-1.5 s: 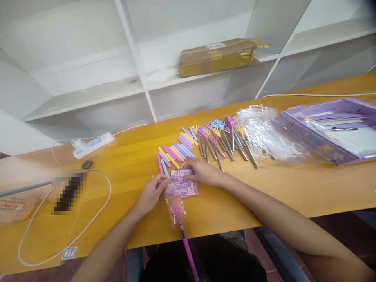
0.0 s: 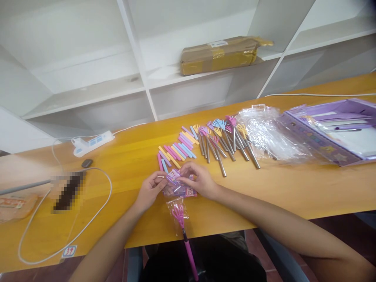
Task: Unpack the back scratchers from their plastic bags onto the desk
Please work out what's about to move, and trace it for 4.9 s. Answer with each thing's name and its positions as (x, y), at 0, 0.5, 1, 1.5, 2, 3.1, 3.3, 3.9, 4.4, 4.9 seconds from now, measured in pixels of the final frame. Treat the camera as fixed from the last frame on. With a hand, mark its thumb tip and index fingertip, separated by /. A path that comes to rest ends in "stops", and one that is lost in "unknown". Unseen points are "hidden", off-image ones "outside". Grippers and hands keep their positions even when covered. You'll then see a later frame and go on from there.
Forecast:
small purple label card: (173, 179) (171, 183) (173, 187) (174, 191) (173, 192) (173, 192) (174, 192) (178, 193) (175, 197) (176, 198)
left hand: (167, 180)/(168, 177) (165, 178)/(168, 176) (166, 178)/(169, 176) (165, 178)/(168, 176) (165, 178)/(168, 175) (165, 178)/(168, 175) (165, 179)/(168, 175) (182, 208)/(185, 190) (182, 207)/(185, 197) (177, 194)/(182, 197)
right hand: (177, 180)/(180, 174) (176, 183)/(175, 178) (178, 183)/(171, 182) (179, 186)/(171, 186) (179, 188)/(172, 189) (179, 190)/(174, 190) (178, 185)/(173, 175) (179, 186)/(177, 188) (181, 199)/(180, 199) (180, 197)/(181, 197)

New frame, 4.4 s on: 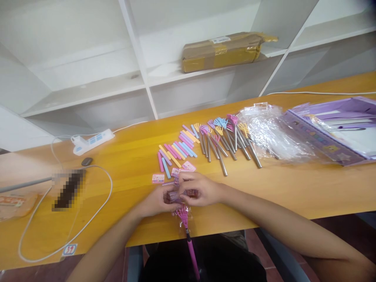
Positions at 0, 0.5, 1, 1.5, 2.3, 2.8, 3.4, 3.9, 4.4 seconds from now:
pink back scratcher in clear bag: (188, 233) (188, 234) (188, 234) (188, 233) (207, 210) outside (336, 124) (333, 121) (333, 121)
small purple label card: (176, 196) (177, 197) (179, 194) (179, 197) (188, 167) outside hidden hidden hidden
left hand: (183, 207)/(186, 196) (178, 193)/(183, 196) (182, 200)/(183, 201) (183, 213)/(186, 198) (168, 188)/(174, 175) (170, 186)/(179, 181) (172, 187)/(180, 184) (160, 174)/(160, 175) (158, 169)/(161, 168)
right hand: (182, 198)/(181, 199) (180, 197)/(182, 196) (182, 199)/(178, 190) (189, 208)/(183, 198) (208, 208)/(209, 204) (375, 100)/(367, 107) (341, 118)/(333, 115) (239, 128)/(240, 132) (232, 136)/(238, 138)

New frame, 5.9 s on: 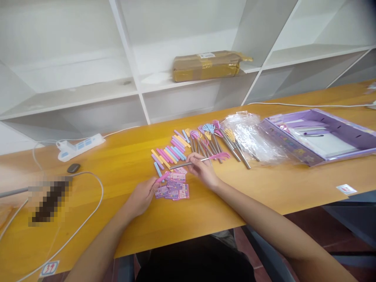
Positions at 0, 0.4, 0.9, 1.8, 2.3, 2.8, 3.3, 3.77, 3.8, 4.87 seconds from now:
pink-claw telescopic back scratcher: (200, 161) (198, 164) (195, 161) (194, 162) (189, 163) (190, 165) (187, 170) (183, 176) (183, 176) (184, 190)
pink handle sleeve: (161, 179) (159, 180) (159, 180) (163, 184) (161, 183) (162, 184) (163, 185) (166, 187) (167, 188) (170, 203)
left hand: (159, 182)/(157, 190) (157, 183)/(156, 190) (157, 183)/(157, 189) (162, 187)/(162, 192) (161, 185)/(162, 189) (161, 185)/(161, 191) (162, 187)/(165, 190) (165, 189)/(171, 191) (165, 190)/(170, 193) (170, 201)/(172, 214)
right hand: (190, 158)/(188, 163) (188, 162)/(186, 167) (190, 159)/(187, 165) (188, 161)/(186, 167) (209, 142)/(196, 150) (209, 143)/(199, 155) (204, 148)/(194, 161) (197, 159)/(184, 172) (196, 160)/(184, 173) (193, 174)/(179, 188)

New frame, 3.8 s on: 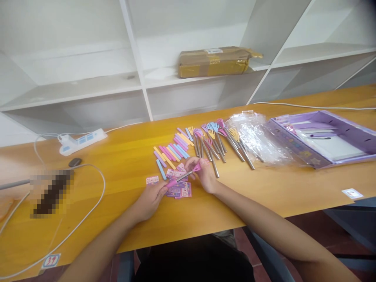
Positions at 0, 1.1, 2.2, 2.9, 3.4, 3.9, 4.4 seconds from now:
pink-claw telescopic back scratcher: (187, 174) (188, 188) (267, 169) (285, 177) (218, 168) (178, 186) (176, 186)
pink handle sleeve: (169, 186) (174, 201) (176, 216) (174, 217) (171, 210) (168, 199) (166, 198)
left hand: (168, 187)/(172, 190) (174, 199)/(175, 212) (184, 213)/(174, 222) (183, 217)/(172, 227) (178, 208)/(170, 217) (173, 195)/(168, 207) (172, 196)/(165, 207)
right hand: (201, 158)/(187, 171) (198, 173)/(182, 186) unknown

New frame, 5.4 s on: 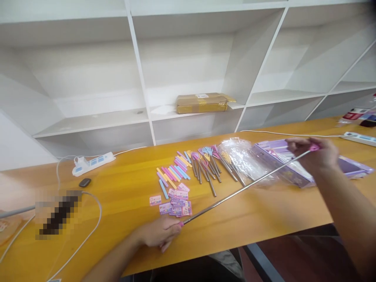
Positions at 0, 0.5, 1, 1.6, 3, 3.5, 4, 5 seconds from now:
pink-claw telescopic back scratcher: (250, 186) (264, 188) (221, 177) (179, 203) (251, 188) (273, 186) (236, 176) (177, 199)
pink handle sleeve: (176, 227) (177, 228) (174, 221) (171, 214) (176, 224) (176, 226) hidden (168, 210)
left hand: (184, 226)/(173, 241) (184, 226)/(175, 240) (181, 219)/(174, 232) (175, 208)/(171, 221) (184, 223)/(173, 235) (184, 225)/(171, 234) unknown
right hand: (302, 139)/(286, 143) (344, 136)/(309, 141) (259, 125)/(241, 139) (185, 180)/(174, 200) unknown

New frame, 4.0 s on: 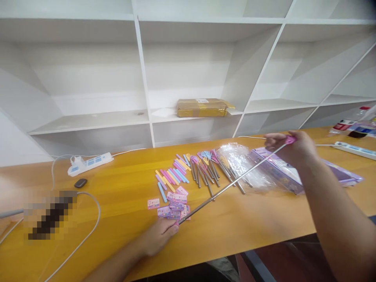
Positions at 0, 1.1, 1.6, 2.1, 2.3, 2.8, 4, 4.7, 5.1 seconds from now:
pink-claw telescopic back scratcher: (235, 181) (176, 202) (175, 200) (170, 194) (168, 186) (164, 181) (165, 191) (165, 192) (164, 195)
pink handle sleeve: hidden (167, 214) (168, 211) (163, 212) (162, 202) (159, 201) (176, 196) (177, 197) (176, 199)
clear plastic bag: hidden hidden hidden (242, 159) (241, 157) (173, 172) (139, 181) (148, 184) (149, 191)
right hand: (285, 130)/(260, 142) (182, 183)/(172, 202) (201, 177)/(201, 178) (234, 163)/(240, 163) (239, 155)/(237, 153) (175, 180)/(174, 170) (172, 194)/(171, 198) (172, 192)/(171, 199) (170, 199)/(168, 182)

